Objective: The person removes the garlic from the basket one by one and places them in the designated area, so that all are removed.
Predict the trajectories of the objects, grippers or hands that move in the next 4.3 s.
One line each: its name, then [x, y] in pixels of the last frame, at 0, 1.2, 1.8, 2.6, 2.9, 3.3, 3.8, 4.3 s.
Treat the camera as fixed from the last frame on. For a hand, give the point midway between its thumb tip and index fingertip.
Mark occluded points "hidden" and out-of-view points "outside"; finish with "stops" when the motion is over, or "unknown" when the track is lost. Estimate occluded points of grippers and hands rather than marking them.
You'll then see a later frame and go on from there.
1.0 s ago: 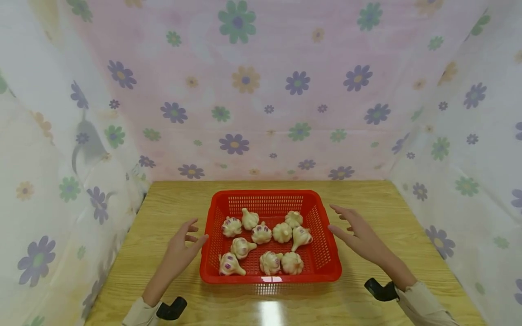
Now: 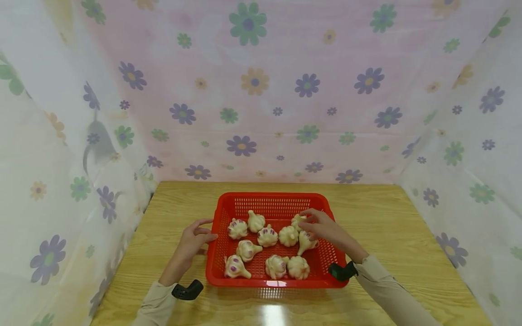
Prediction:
white garlic bulb with purple marks: [288, 236] [278, 240] [278, 236] [286, 226] [291, 224] [298, 220] [306, 215] [318, 209]
right hand: [306, 220] [283, 237] [283, 233] [291, 222] [296, 219] [302, 216] [312, 211] [324, 206]

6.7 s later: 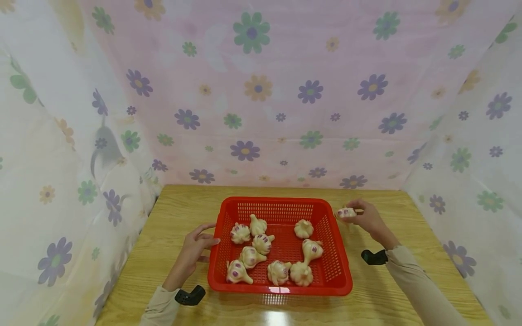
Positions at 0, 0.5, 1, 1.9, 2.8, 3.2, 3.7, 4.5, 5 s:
right hand: [352, 213] [352, 215] [354, 219] [357, 221] [360, 218] [358, 215] [346, 212] [321, 218] [306, 223]

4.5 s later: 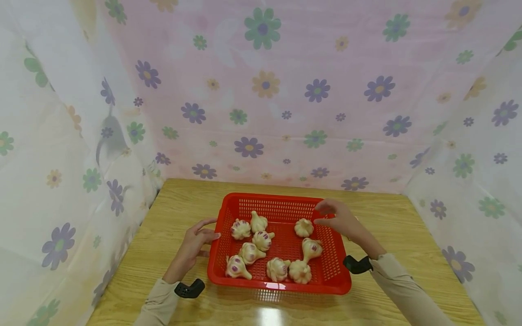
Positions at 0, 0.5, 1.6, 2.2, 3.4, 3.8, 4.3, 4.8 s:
white garlic bulb with purple marks: [263, 241] [263, 241] [263, 241] [262, 240] [265, 243] [265, 243] [269, 241] [275, 241]
right hand: [322, 217] [307, 222] [275, 237] [268, 241] [268, 244] [268, 245] [271, 243] [276, 244]

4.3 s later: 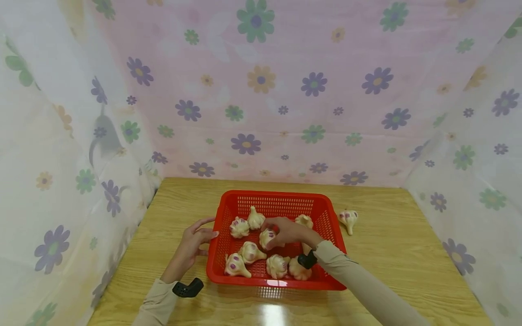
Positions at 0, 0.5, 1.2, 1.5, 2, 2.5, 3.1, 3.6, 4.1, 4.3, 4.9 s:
white garlic bulb with purple marks: [268, 239] [274, 238] [280, 236] [283, 233] [288, 230] [293, 229] [300, 225] [306, 222] [313, 220] [316, 220] [324, 218]
right hand: [270, 241] [275, 241] [282, 237] [285, 235] [290, 232] [295, 231] [302, 226] [309, 224] [317, 221] [319, 221] [328, 218]

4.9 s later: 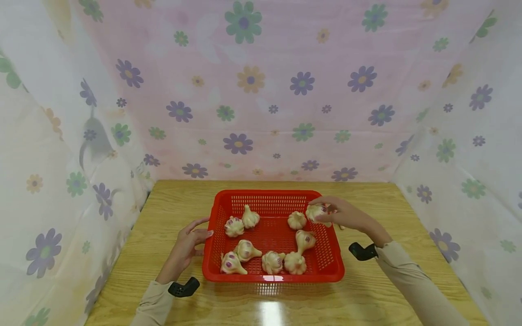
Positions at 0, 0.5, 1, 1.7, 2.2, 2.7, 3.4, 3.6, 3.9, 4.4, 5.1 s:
white garlic bulb with purple marks: [316, 213] [323, 210] [328, 206] [339, 204] [348, 202] [356, 202] [362, 205] [362, 207] [364, 209] [362, 212] [363, 213]
right hand: [320, 213] [328, 209] [332, 204] [345, 202] [354, 199] [362, 196] [369, 199] [370, 200] [373, 201] [371, 205] [370, 207]

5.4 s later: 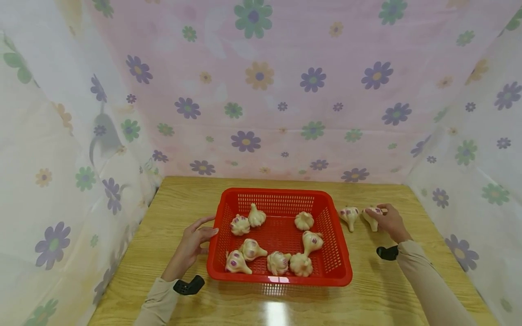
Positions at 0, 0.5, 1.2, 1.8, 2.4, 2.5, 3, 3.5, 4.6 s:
right hand: [381, 209] [385, 208] [383, 197] [369, 194] [352, 204] [349, 206] [339, 213] [327, 223] [308, 237]

